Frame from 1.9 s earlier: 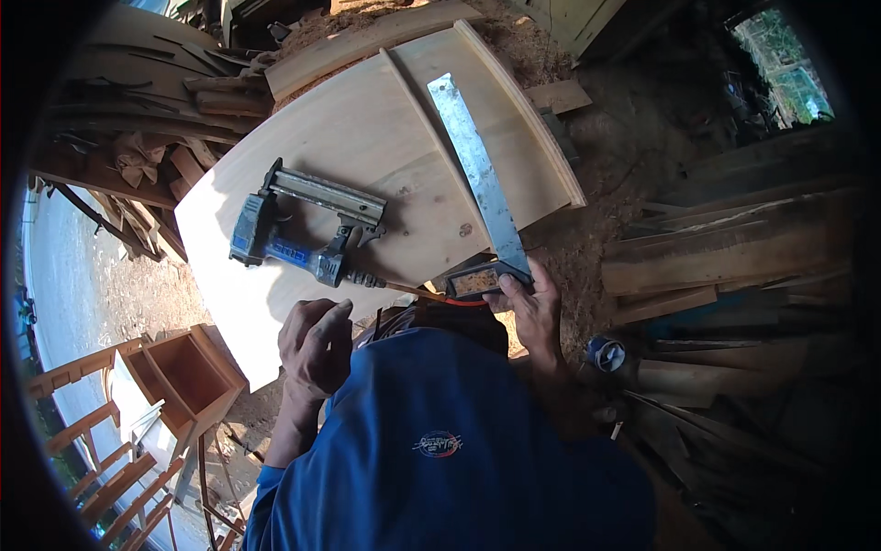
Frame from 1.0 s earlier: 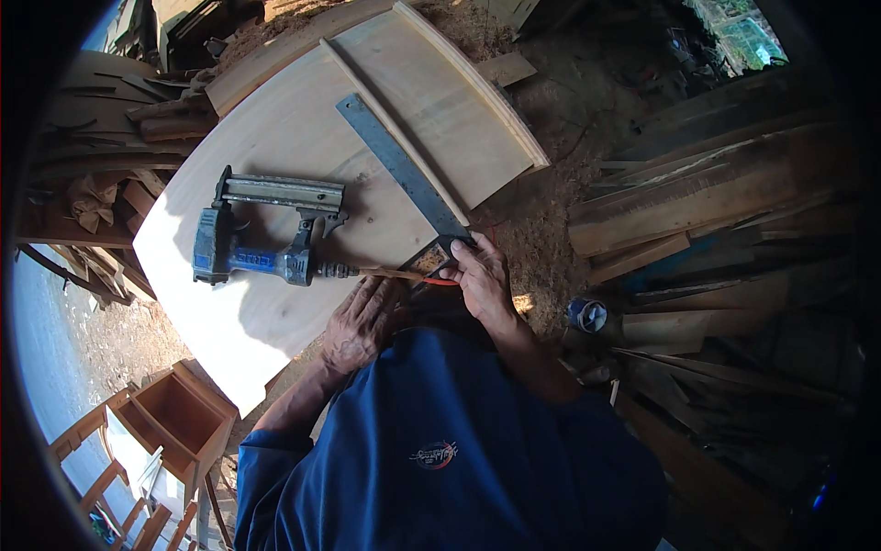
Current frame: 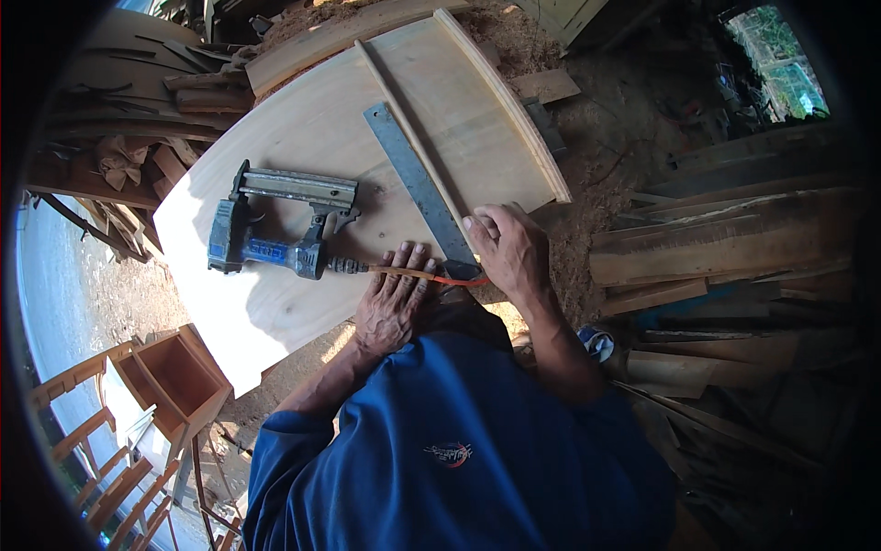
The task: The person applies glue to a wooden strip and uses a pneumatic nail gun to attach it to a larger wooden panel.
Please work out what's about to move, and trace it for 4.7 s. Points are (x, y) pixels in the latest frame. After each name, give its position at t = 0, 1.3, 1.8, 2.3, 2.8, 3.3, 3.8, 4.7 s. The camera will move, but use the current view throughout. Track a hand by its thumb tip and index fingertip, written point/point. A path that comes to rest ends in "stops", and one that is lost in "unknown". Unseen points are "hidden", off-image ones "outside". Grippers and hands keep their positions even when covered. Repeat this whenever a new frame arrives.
left hand: (422, 302)/(430, 259) (423, 305)/(433, 260) (424, 304)/(429, 272) (427, 302)/(426, 277) (368, 215)/(375, 186) (368, 43)/(360, 31) (370, 54)/(362, 46) (371, 55)/(355, 58)
right hand: (468, 228)/(481, 216) (441, 188)/(443, 166) (468, 199)/(475, 180) (454, 284)/(449, 274) (447, 286)/(450, 273) (440, 283)/(443, 288) (447, 286)/(453, 288) (449, 282)/(450, 289)

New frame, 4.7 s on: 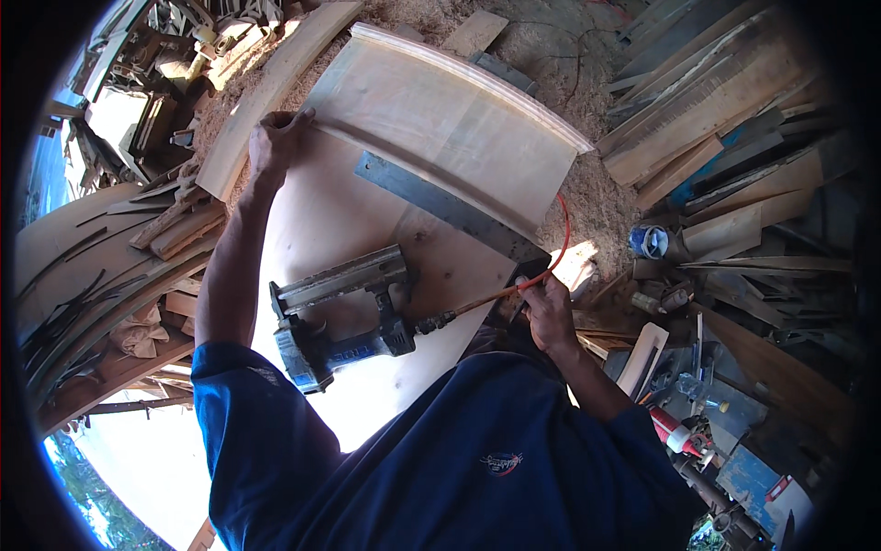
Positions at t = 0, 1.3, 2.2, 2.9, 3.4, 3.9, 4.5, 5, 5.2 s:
metal try square: (454, 212) (460, 219) (502, 276) (683, 179) (439, 93) stops
blue pneumatic nail gun: (340, 321) (340, 321) (340, 321) (340, 321) (340, 321) (348, 285) (447, 320) (558, 168) (543, 173)
thin wooden strip: (421, 169) (428, 179) (426, 173) (422, 166) (418, 158) (426, 149) (409, 151) (427, 164) (429, 162)
left hand: (314, 111)/(299, 122) (303, 113)/(293, 119) (303, 113)/(298, 114) (320, 110)/(310, 118) (334, 106)/(320, 117) (349, 102)/(329, 107) (322, 107)/(306, 122) (322, 106)/(307, 114) (324, 104)/(309, 113)
right hand: (521, 279)/(523, 283) (513, 277)/(515, 276) (558, 321)/(553, 311) (721, 263)/(722, 245) (525, 147)/(531, 136) (372, 344)/(367, 334) (472, 331)/(418, 297) (590, 192)/(578, 160) (575, 199)/(568, 170)

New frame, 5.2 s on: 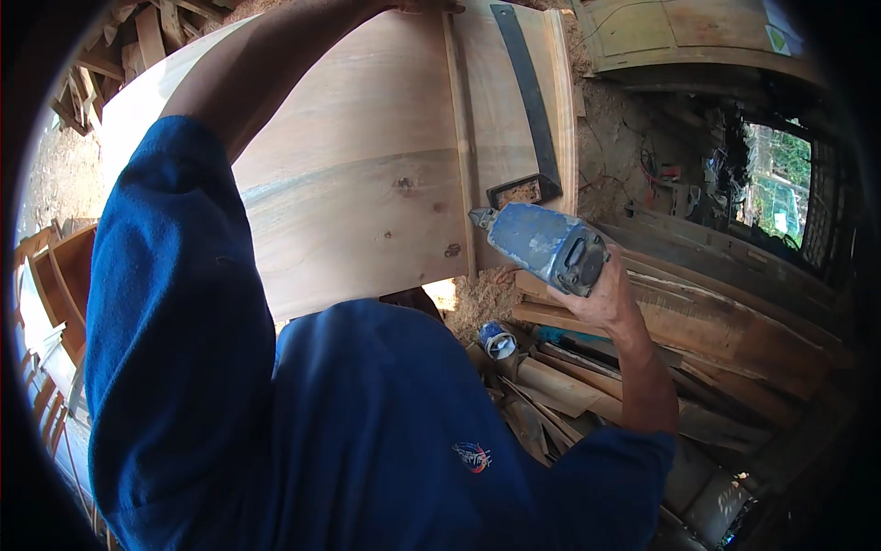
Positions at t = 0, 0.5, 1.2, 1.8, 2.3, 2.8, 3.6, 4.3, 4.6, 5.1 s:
blue pneumatic nail gun: (540, 245) (546, 268) (536, 276) (548, 258) (549, 197) (547, 200) (548, 212) (553, 216) stops
right hand: (543, 285)/(556, 262) (544, 315)/(559, 275) (538, 307)/(551, 273) (545, 295)/(559, 256) (549, 240)/(570, 215) (549, 241)/(562, 217) (549, 257)/(562, 223) (554, 269)/(564, 228) stops

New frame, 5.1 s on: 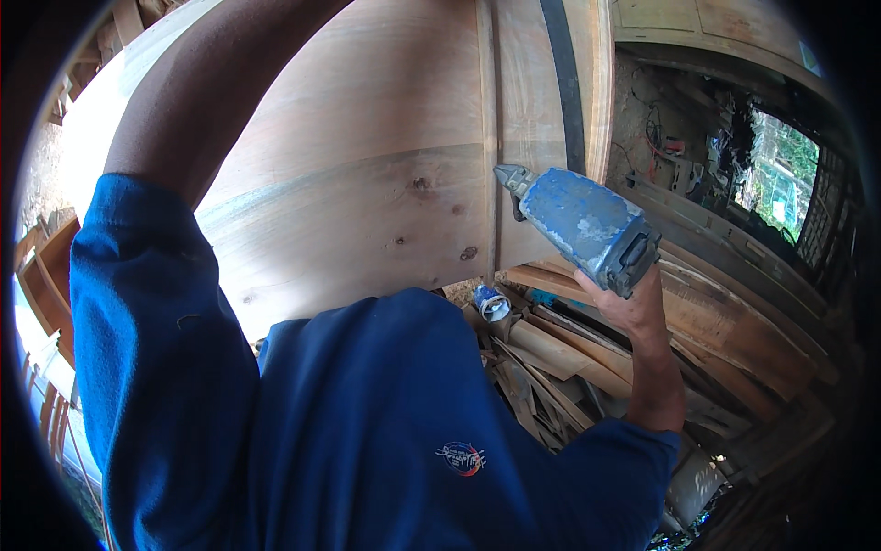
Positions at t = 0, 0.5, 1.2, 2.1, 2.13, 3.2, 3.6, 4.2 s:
blue pneumatic nail gun: (581, 226) (576, 226) (588, 158) (587, 161) (587, 162) (592, 55) (590, 63) (589, 90)
right hand: (576, 272)/(593, 237) (570, 271)/(582, 240) (594, 206)/(598, 185) (592, 199)/(592, 179) (592, 199)/(592, 179) (603, 91)/(603, 96) (601, 97)/(597, 90) (601, 125)/(598, 107)

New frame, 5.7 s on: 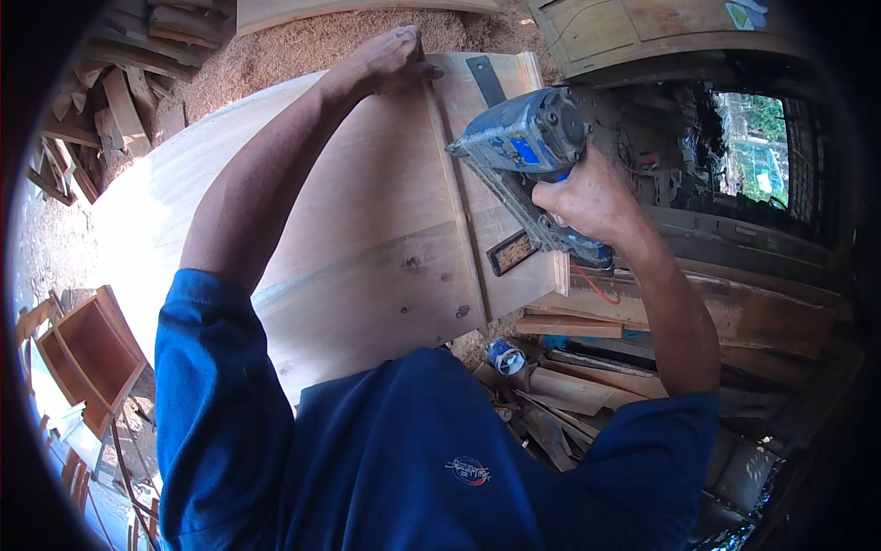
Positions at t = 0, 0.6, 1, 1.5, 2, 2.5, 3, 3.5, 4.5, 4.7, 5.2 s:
blue pneumatic nail gun: (529, 158) (512, 67) (511, 67) (513, 68) (513, 66) (508, 72) (599, 145) (620, 242) (538, 374) (535, 362) (553, 416)
left hand: (438, 72)/(412, 57) (480, 126)/(459, 120) (493, 102)/(477, 103) (490, 106)/(477, 108) (492, 106)/(480, 103) (486, 108)/(482, 108) (517, 139)/(525, 154) (607, 280)/(612, 228) (384, 224)/(388, 214) (418, 250)/(425, 243) (505, 349)/(500, 339)
right hand: (541, 188)/(537, 174) (517, 86)/(526, 93) (515, 85)/(524, 91) (517, 91)/(525, 94) (517, 89)/(525, 93) (515, 90)/(525, 99) (608, 162)/(600, 160) (635, 261)/(602, 211) (528, 395)/(556, 363) (529, 384)/(551, 360) (529, 427)/(567, 421)

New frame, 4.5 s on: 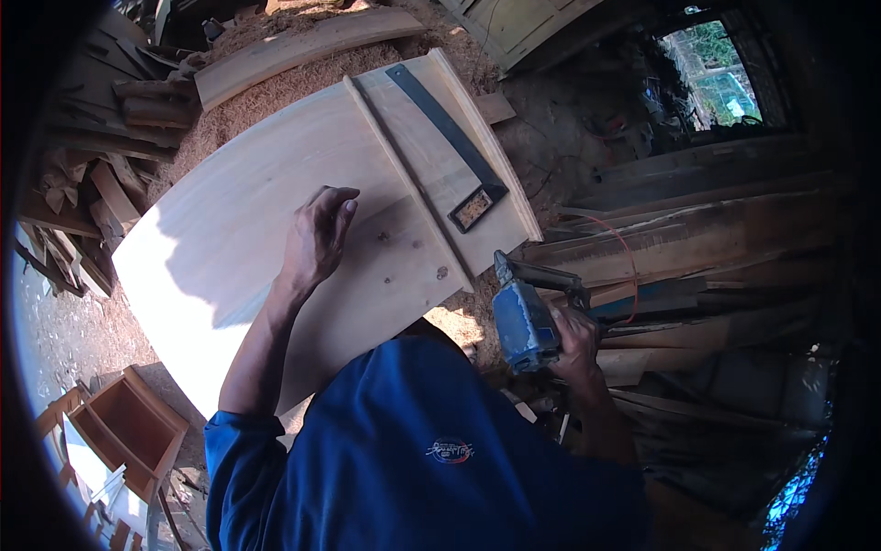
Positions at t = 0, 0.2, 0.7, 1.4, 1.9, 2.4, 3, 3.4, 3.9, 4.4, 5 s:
blue pneumatic nail gun: (531, 311) (529, 305) (559, 346) (531, 385) (477, 388) (462, 407) (457, 426) (464, 471) (475, 479) (485, 480) (484, 476)
claw hammer: hidden hidden hidden (476, 542) (477, 537) (477, 533) outside (501, 543) (493, 541) outside outside
left hand: (348, 206)/(351, 200) (384, 223)/(389, 217) (488, 291)/(485, 288) (558, 360)/(542, 366) (519, 375)/(500, 378) (497, 383)/(471, 383) (484, 403)/(465, 399) (482, 469)/(465, 448) (484, 488)/(480, 461) (478, 486)/(490, 465) (473, 484)/(487, 463)
right hand: (529, 335)/(545, 296) (531, 330)/(543, 298) (539, 366)/(575, 349) (500, 475)/(500, 471) (434, 500)/(439, 497) (448, 511)/(452, 506) outside (471, 525)/(490, 524) (469, 526)/(482, 519) outside (492, 544)/(513, 543)

